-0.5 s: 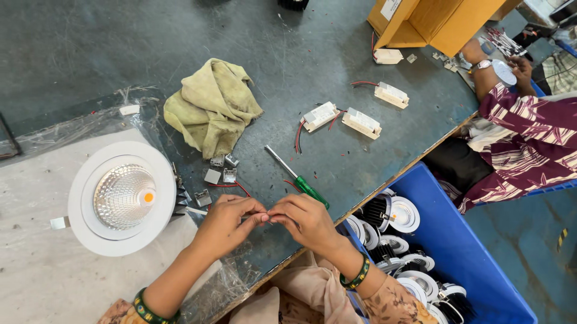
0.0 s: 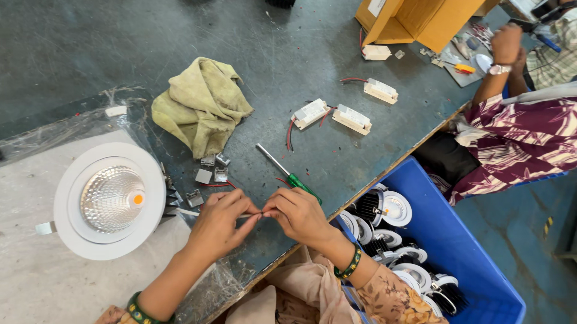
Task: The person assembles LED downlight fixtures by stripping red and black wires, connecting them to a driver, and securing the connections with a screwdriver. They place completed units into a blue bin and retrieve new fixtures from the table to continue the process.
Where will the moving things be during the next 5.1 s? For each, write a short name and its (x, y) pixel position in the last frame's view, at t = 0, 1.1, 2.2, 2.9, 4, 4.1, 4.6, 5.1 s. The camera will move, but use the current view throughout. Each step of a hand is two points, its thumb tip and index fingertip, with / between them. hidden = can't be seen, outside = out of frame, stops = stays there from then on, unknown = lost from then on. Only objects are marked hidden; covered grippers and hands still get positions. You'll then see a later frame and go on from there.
white LED driver with red and black wires: (376, 52) (376, 52) (376, 52) (376, 52) (362, 69) (358, 76) (343, 101) (348, 105)
white LED driver with red and black wires: (380, 91) (380, 91) (380, 91) (380, 91) (358, 78) (354, 85) (335, 114) (339, 116)
white LED driver with red and black wires: (352, 119) (352, 119) (352, 119) (352, 119) (352, 119) (352, 119) (352, 119) (335, 129)
downlight cable with red and black wire ends: (242, 216) (235, 211) (252, 212) (233, 209) hidden hidden (213, 170) (214, 166)
left hand: (258, 219)/(254, 213) (252, 214)/(249, 206) (254, 214)/(249, 215) (245, 208)/(234, 208) (219, 212)/(216, 212) (222, 214)/(218, 213) (216, 175)/(216, 175) (217, 170)/(209, 168)
right hand: (269, 212)/(270, 209) (278, 207)/(278, 204) (265, 211)/(265, 214) (341, 138)/(343, 137) (355, 73)/(370, 63) (350, 81)/(366, 71) (335, 105)/(351, 98) (328, 140)/(337, 123)

